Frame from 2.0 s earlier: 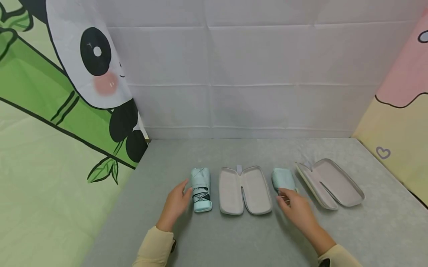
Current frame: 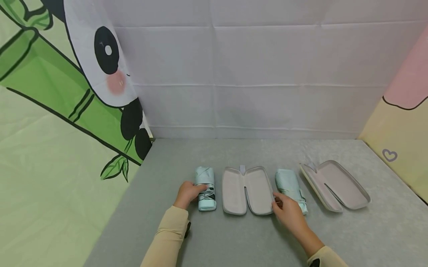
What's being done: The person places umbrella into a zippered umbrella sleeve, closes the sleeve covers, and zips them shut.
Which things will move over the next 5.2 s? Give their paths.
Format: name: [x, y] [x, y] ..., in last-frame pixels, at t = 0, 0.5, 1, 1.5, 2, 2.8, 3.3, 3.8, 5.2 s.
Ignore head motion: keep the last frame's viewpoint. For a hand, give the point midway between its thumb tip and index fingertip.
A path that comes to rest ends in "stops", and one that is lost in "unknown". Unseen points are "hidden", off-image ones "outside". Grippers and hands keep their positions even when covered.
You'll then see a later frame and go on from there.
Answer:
folded light blue umbrella with black pattern: [206, 188] [206, 189] [206, 187] [205, 182] [208, 177] [209, 175] [209, 173] [209, 174] [218, 174]
left hand: [197, 188] [198, 188] [196, 184] [194, 179] [197, 175] [200, 172] [201, 170] [200, 172] [209, 172]

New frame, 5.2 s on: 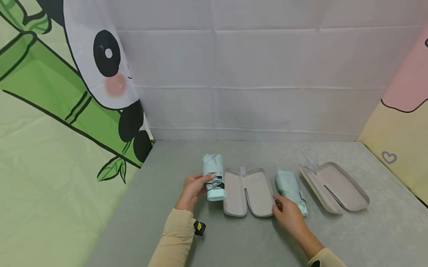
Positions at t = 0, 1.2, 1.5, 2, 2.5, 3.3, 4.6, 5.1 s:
folded light blue umbrella with black pattern: [214, 177] [227, 180] [228, 181] [226, 184] [225, 188] [227, 194] [233, 193] [231, 195]
left hand: [206, 175] [219, 178] [219, 178] [218, 180] [218, 185] [220, 191] [224, 192] [222, 194]

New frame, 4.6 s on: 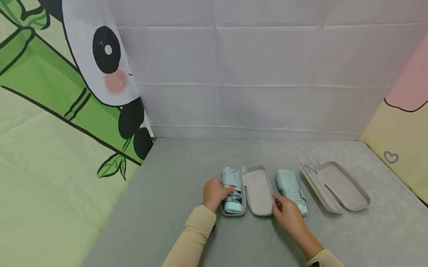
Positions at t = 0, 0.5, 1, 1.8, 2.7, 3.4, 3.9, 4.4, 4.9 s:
folded light blue umbrella with black pattern: [232, 190] [230, 193] [225, 196] [229, 196] stops
pale green zippered umbrella case: [248, 191] [247, 193] [244, 197] [244, 194] [248, 193] [248, 191] [244, 190] [240, 190] [236, 187]
left hand: [224, 189] [221, 191] [216, 195] [211, 184] stops
right hand: [267, 199] [265, 201] [262, 205] [264, 201] [262, 196] [256, 191] [247, 190] [239, 193] [230, 196]

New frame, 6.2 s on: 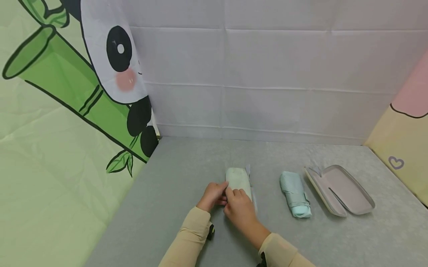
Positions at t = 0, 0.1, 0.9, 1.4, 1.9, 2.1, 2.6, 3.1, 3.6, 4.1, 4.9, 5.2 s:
left hand: [222, 186] [222, 187] [221, 189] [226, 189] [230, 182] stops
right hand: [225, 200] [224, 201] [224, 207] [225, 207] [230, 204] [236, 196] [250, 178] [247, 180] stops

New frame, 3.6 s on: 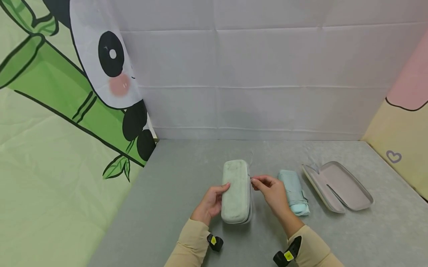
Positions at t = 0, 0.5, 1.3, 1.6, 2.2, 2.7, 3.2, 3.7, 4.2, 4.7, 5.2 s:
pale green zippered umbrella case: [236, 191] [235, 192] [235, 192] [236, 190] [236, 189] [234, 187] [232, 185] [229, 183] [225, 184] [224, 184] [227, 182]
left hand: [227, 184] [227, 185] [227, 183] [228, 182] [227, 181] [224, 180] [222, 178] [219, 178] [214, 179] stops
right hand: [246, 180] [247, 180] [246, 181] [247, 182] [245, 184] [244, 186] [242, 189] [242, 191] [238, 196] stops

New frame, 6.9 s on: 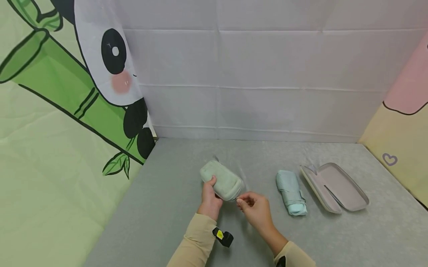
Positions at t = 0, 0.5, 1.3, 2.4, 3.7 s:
pale green zippered umbrella case: [222, 180] [218, 182] [223, 194] [229, 187] [240, 196]
left hand: [210, 175] [206, 179] [205, 187] [212, 181] [228, 196]
right hand: [231, 200] [238, 196] [248, 186] [249, 187] [254, 186]

